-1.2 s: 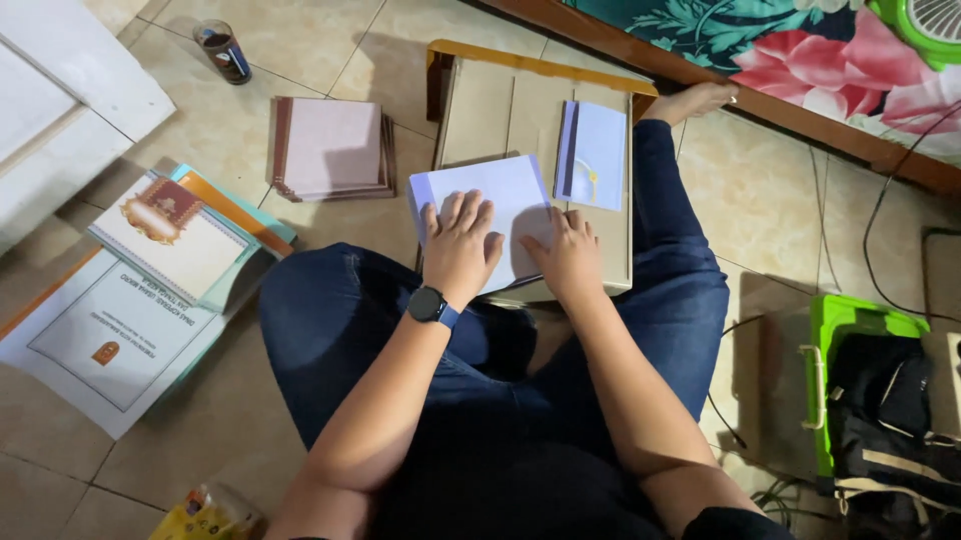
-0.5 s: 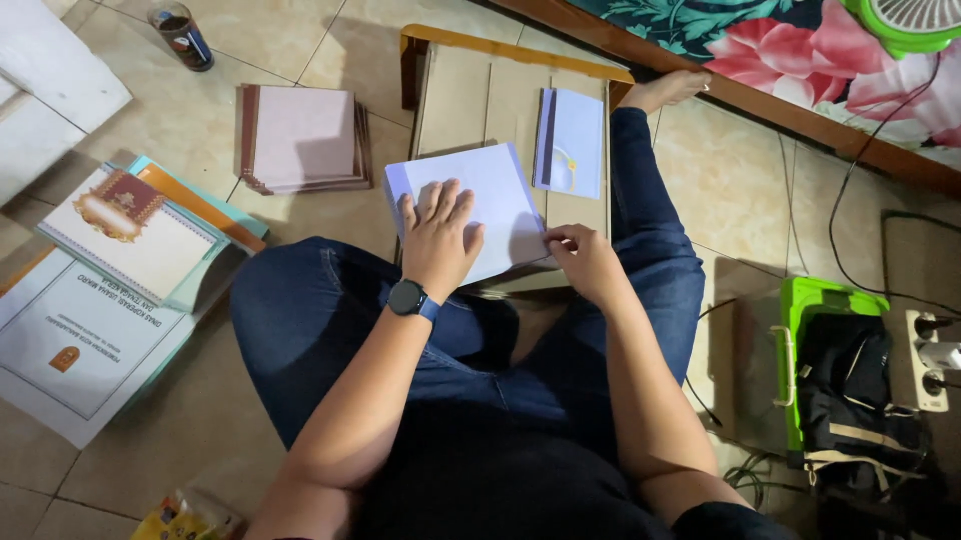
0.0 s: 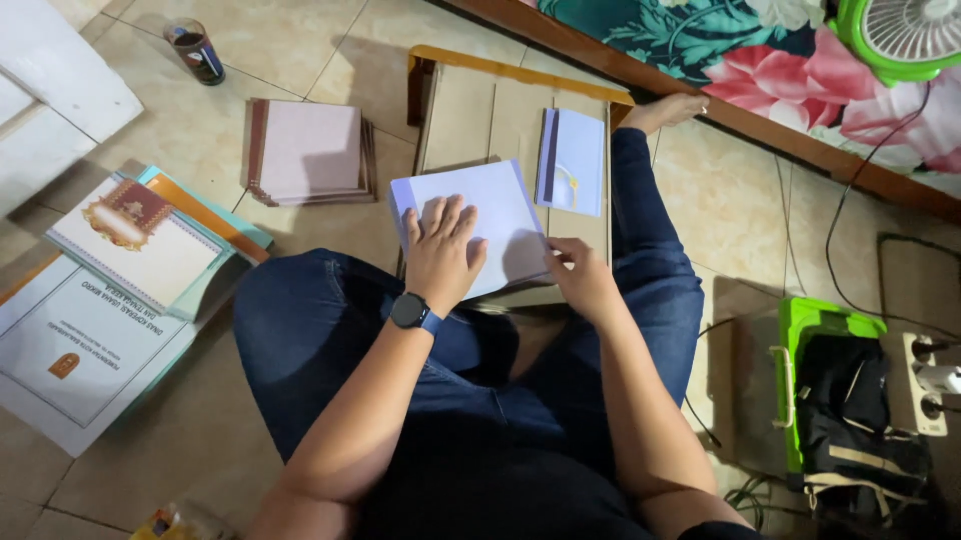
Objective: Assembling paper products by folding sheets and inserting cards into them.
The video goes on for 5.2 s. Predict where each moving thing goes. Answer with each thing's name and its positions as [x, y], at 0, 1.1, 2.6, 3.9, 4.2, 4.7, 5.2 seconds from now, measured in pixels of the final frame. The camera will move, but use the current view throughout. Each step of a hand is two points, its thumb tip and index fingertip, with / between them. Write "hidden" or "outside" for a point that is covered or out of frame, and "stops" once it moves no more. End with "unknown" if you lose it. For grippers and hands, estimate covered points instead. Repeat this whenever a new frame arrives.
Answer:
lavender folding sheet with gold motif: [471, 228] [451, 231] [441, 236] [448, 241] [475, 218] [589, 160] [578, 165]
left hand: [485, 241]/[473, 209] [457, 220]/[418, 169] [453, 224]/[448, 191] [426, 232]/[406, 205] [461, 234]/[444, 215] [503, 240]/[492, 197] [502, 247]/[489, 207]
right hand: [547, 257]/[549, 244] [480, 288]/[475, 267] [475, 222]/[454, 189] [462, 273]/[483, 230] [491, 249]/[503, 213] [609, 196]/[617, 178] [588, 191]/[598, 173]

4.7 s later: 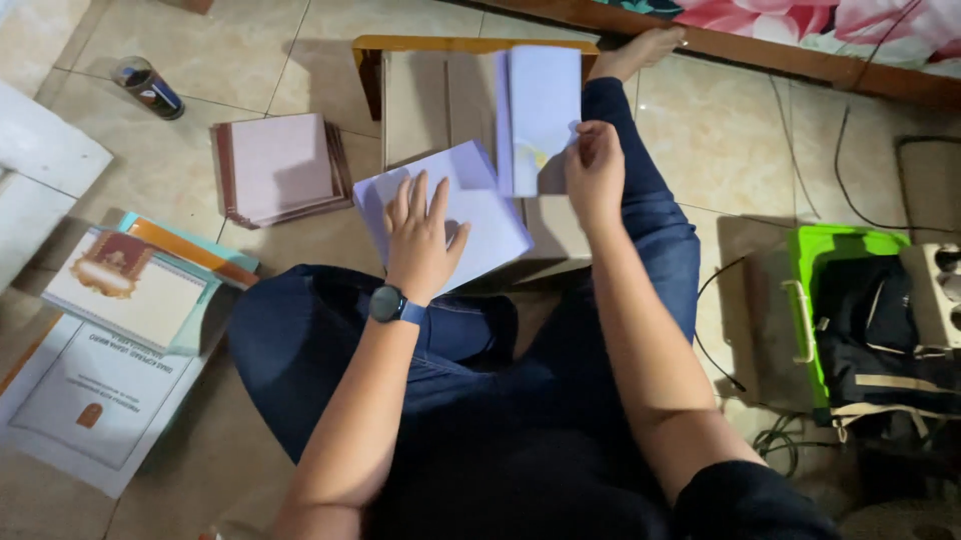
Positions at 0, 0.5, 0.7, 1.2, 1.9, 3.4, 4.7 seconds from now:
lavender folding sheet with gold motif: [444, 219] [444, 219] [444, 219] [444, 219] [444, 219] [392, 240] [374, 247]
left hand: [467, 221]/[446, 178] [468, 228]/[448, 189] [467, 229]/[446, 189] [465, 229]/[436, 189] [456, 220]/[436, 189] [452, 203]/[455, 210] [417, 211]/[396, 175]
right hand: [573, 153]/[577, 132] [556, 150]/[563, 129] [552, 153]/[559, 133] [542, 154]/[556, 138] [503, 220]/[511, 196] [467, 245]/[451, 222] [451, 237]/[425, 204]

